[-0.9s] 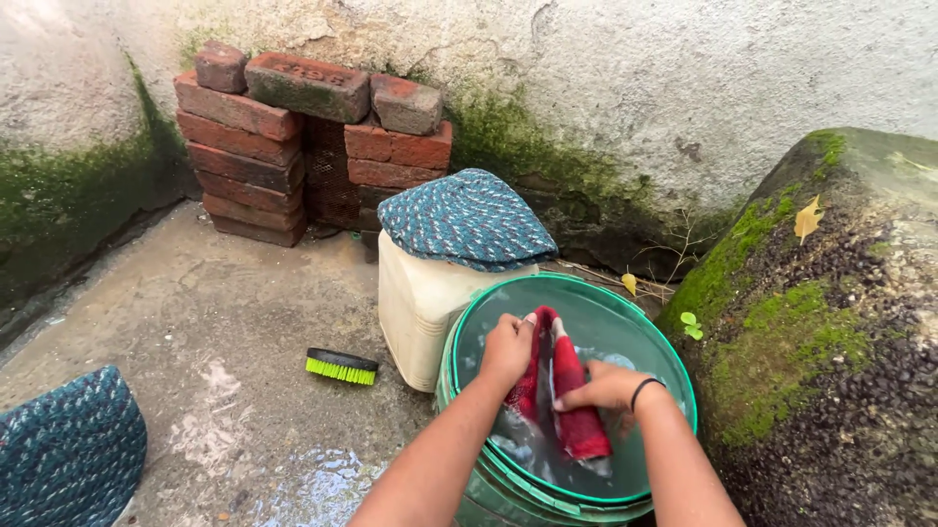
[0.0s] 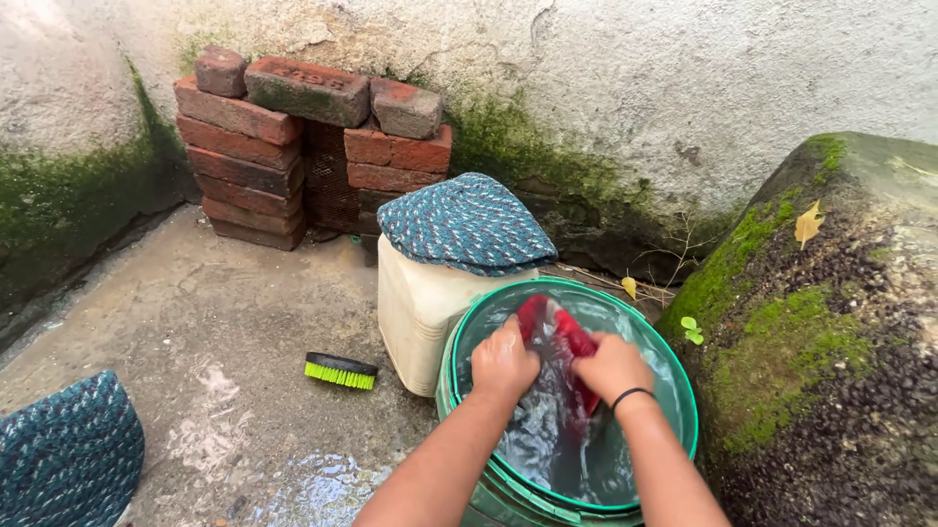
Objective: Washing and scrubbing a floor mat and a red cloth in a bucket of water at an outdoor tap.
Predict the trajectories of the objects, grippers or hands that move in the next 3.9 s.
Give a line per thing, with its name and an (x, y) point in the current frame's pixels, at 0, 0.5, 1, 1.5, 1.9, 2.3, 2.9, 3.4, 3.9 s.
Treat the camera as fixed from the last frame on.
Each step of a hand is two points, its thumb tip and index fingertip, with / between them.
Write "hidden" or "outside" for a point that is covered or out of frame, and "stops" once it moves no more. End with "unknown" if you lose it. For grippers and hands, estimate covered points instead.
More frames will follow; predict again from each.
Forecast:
red cloth: (557, 348) (563, 342) (565, 343) (564, 332) (560, 350) (581, 325) (558, 341) (560, 328) (561, 327)
left hand: (529, 355)/(517, 326) (531, 360)/(526, 320) (526, 358)/(525, 330) (525, 356)/(520, 320) (523, 376)/(523, 356) (540, 335)/(526, 304) (524, 372)/(521, 345) (533, 361)/(513, 338) (531, 348)/(523, 335)
right hand: (577, 364)/(584, 343) (571, 376)/(599, 344) (593, 385)/(600, 355) (587, 369)/(601, 338) (599, 391)/(596, 359) (608, 343)/(618, 314) (594, 386)/(592, 351) (585, 371)/(597, 326) (591, 358)/(596, 319)

